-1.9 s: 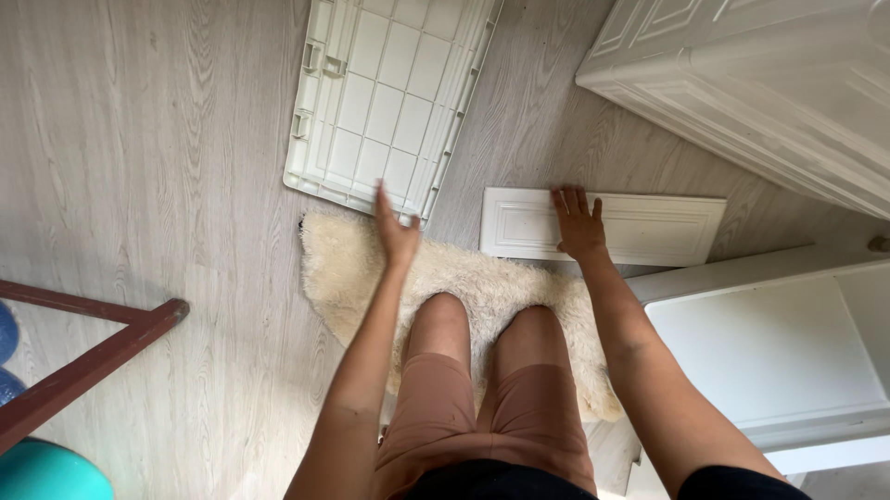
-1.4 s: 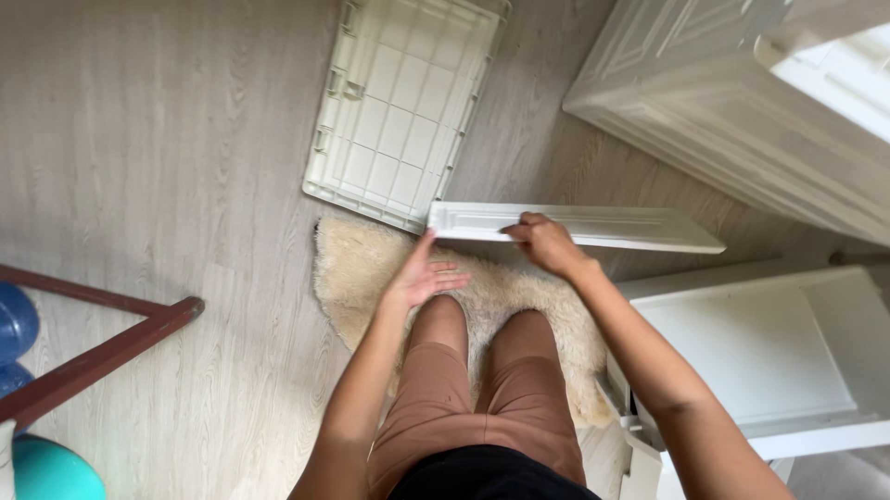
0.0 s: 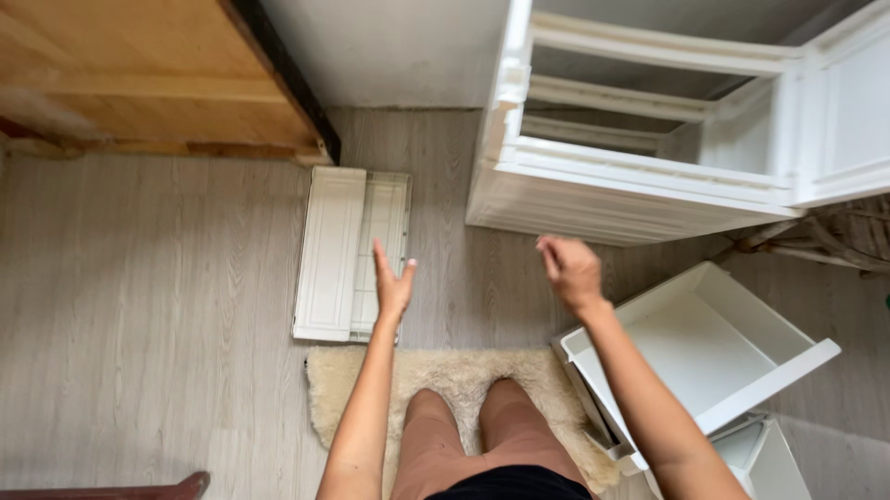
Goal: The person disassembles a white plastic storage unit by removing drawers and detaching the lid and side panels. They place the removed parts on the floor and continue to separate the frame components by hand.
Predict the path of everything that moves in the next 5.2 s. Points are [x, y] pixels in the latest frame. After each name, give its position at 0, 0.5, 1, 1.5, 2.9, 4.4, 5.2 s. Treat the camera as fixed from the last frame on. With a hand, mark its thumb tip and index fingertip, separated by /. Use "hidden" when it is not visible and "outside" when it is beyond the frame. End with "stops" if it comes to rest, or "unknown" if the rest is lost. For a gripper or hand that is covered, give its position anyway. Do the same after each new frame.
white plastic storage unit frame: [647, 125] [674, 125] [664, 167] [663, 150] [682, 124] [695, 130] [699, 129]
left hand: [413, 261]/[375, 238] [491, 213]/[455, 163] [483, 175]/[466, 157] [478, 168]/[466, 148] [719, 265]/[737, 222] stops
right hand: [542, 247]/[542, 242] [576, 208]/[577, 159] [565, 241]/[563, 179] [565, 220]/[573, 170] [808, 249]/[830, 229] [821, 258]/[845, 228] [802, 252]/[825, 235]

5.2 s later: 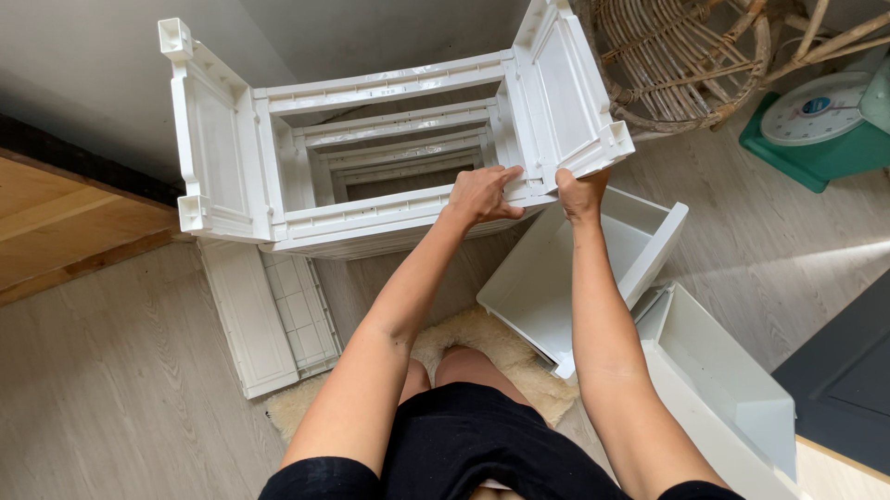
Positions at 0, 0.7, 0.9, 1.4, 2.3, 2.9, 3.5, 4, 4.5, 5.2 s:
white embossed plastic panel: [410, 231] [410, 231] [410, 231] [410, 231] [422, 230] [455, 239] [489, 313] [311, 360] [228, 332] [258, 311]
white plastic storage unit frame: [396, 150] [393, 155] [389, 149] [401, 133] stops
left hand: [520, 214]/[517, 170] [515, 215]/[515, 170] [516, 213]/[514, 168] [507, 229]/[512, 168] [503, 209]/[493, 166] [388, 236]/[376, 193] [396, 226]/[384, 188] [281, 400]/[293, 383] [261, 368]/[254, 357] [364, 310]/[369, 302]
right hand: [563, 171]/[570, 150] [560, 165]/[559, 154] [551, 163]/[552, 152] [525, 217]/[553, 190] [539, 228]/[553, 226] [468, 244]/[475, 235] [515, 315]/[523, 310] [361, 332]/[357, 324] [375, 319]/[360, 312] [460, 301]/[457, 289]

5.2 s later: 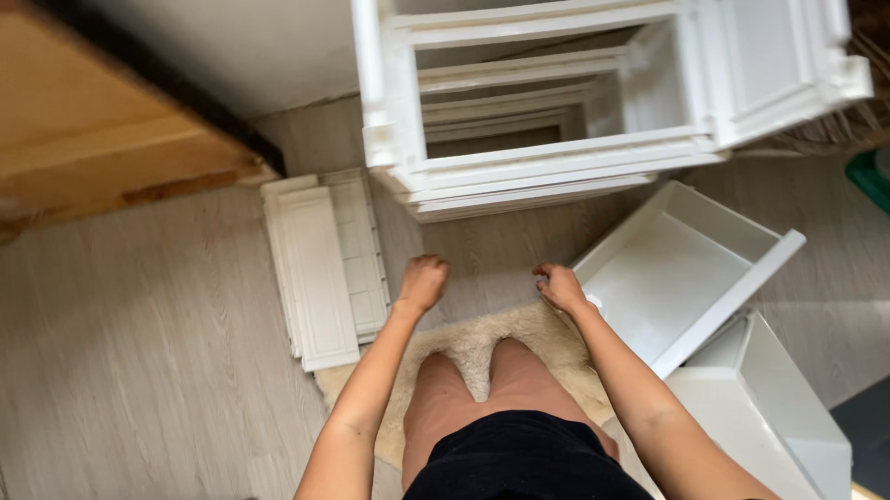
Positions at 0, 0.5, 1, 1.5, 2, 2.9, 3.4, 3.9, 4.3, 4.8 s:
white embossed plastic panel: hidden [535, 180] [535, 180] [531, 179] [565, 196] [413, 264] [298, 265] [289, 248] stops
left hand: [439, 277]/[444, 269] [607, 180]/[617, 141] [645, 159]/[658, 125] [591, 165]/[607, 137] [597, 173]/[602, 143] [311, 340]/[310, 336] [306, 348]/[292, 347] [312, 312]/[302, 323] [418, 254]/[412, 226] [557, 155]/[561, 131]
right hand: [539, 282]/[535, 269] [629, 201]/[643, 183] [616, 171]/[648, 153] [614, 185]/[635, 173] [646, 199]/[656, 190] [503, 218]/[512, 200] [430, 238]/[425, 208] [451, 240]/[444, 211] [511, 237]/[515, 214] [576, 199]/[590, 182]

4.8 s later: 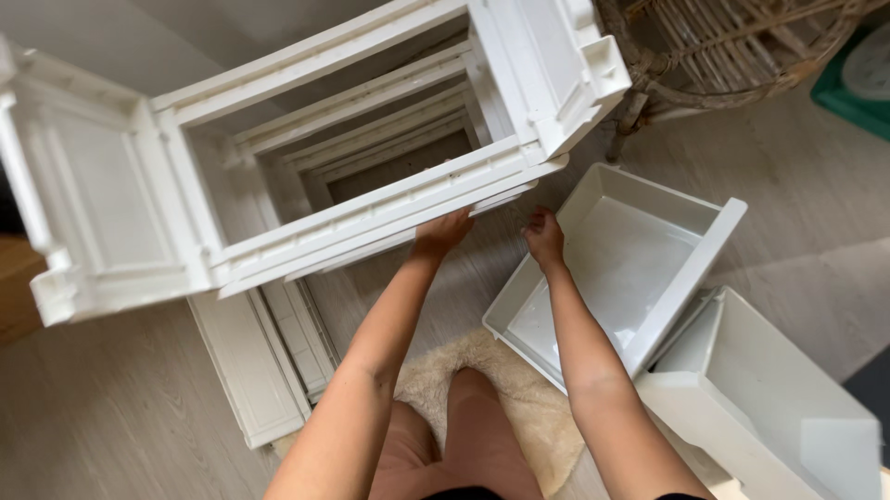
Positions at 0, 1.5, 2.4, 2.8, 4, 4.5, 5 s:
white embossed plastic panel: hidden [454, 256] [329, 352] [283, 328] [277, 346] stops
white plastic storage unit frame: [348, 139] [348, 139] [348, 139] [348, 139] [348, 139] [415, 162] [415, 159]
left hand: [476, 204]/[472, 179] [467, 174]/[457, 170] [339, 394]/[322, 369] [295, 397]/[273, 370] [320, 263]/[248, 235] [316, 275]/[289, 253] [314, 277]/[306, 267]
right hand: [523, 227]/[535, 205] [515, 226]/[520, 200] [360, 436]/[345, 429] [335, 425]/[314, 412] [378, 245]/[342, 229] [360, 263]/[320, 249] [365, 260]/[323, 245]

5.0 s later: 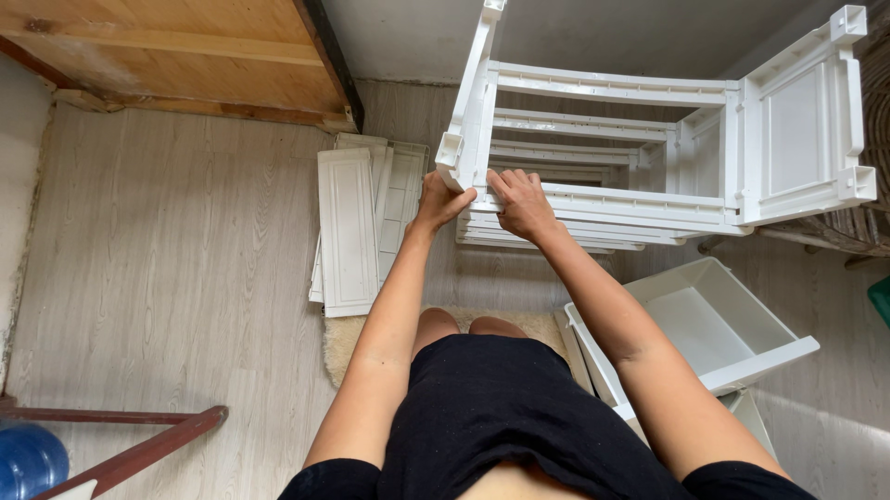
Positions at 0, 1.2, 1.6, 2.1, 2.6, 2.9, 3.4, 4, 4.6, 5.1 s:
white plastic storage unit frame: [609, 153] [592, 150] [583, 144] [584, 144] [601, 137] [602, 146] [617, 157] [608, 159] [608, 153] [605, 147]
white plastic crossbar rail: [608, 204] [608, 204] [581, 206] [587, 204] [603, 196] [611, 203] [612, 210] [594, 210] [624, 188] [594, 200]
left hand: [471, 190]/[467, 179] [663, 267]/[687, 206] [664, 262]/[670, 229] [665, 254]/[671, 227] [655, 267]/[697, 237] [656, 264]/[700, 209] [458, 171]/[443, 169] [446, 146]/[445, 134] [452, 148]/[448, 139] [460, 156]/[458, 146]
right hand: [508, 204]/[490, 172] [691, 234]/[710, 230] [689, 243]/[701, 233] [701, 243]/[709, 231] [710, 242]/[706, 229] [711, 246]/[723, 229] [553, 220]/[568, 190] [503, 174]/[489, 143] [508, 176]/[482, 138] [515, 179]/[481, 145]

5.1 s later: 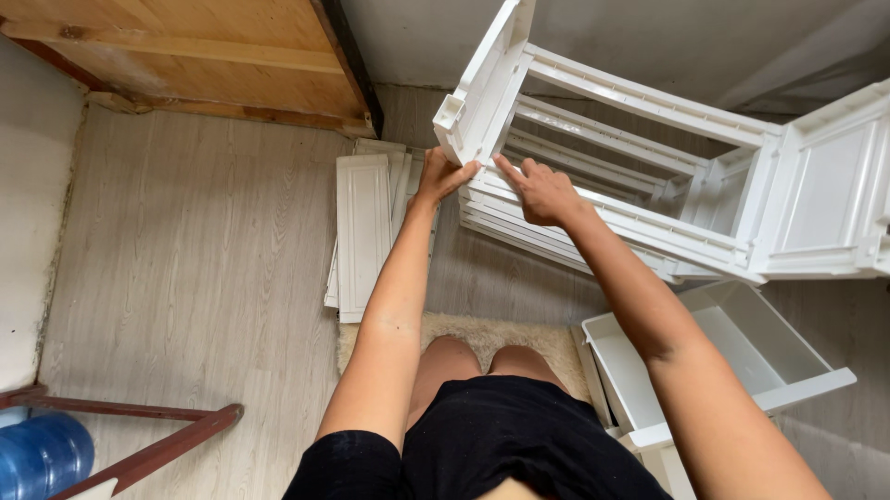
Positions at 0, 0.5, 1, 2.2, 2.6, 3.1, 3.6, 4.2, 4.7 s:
white plastic storage unit frame: [626, 167] [629, 171] [635, 174] [628, 188] [627, 188] [627, 171] [628, 179] stops
white plastic crossbar rail: [612, 221] [615, 229] [623, 229] [605, 240] [607, 239] [650, 245] [567, 242] [335, 270] [401, 211]
left hand: [477, 167]/[476, 156] [480, 166]/[478, 150] [479, 171]/[478, 152] [467, 102]/[445, 97] [459, 94]/[439, 99] [474, 93]/[448, 85] [429, 218]/[438, 203] [249, 322]/[240, 308] [382, 257]/[370, 249]
right hand: [532, 193]/[499, 157] [535, 196]/[498, 168] [534, 201]/[495, 167] [478, 198]/[498, 169] [481, 199]/[497, 162] [498, 242]/[493, 197] [441, 244]/[443, 188] [402, 296]/[378, 257] [484, 299]/[475, 268]

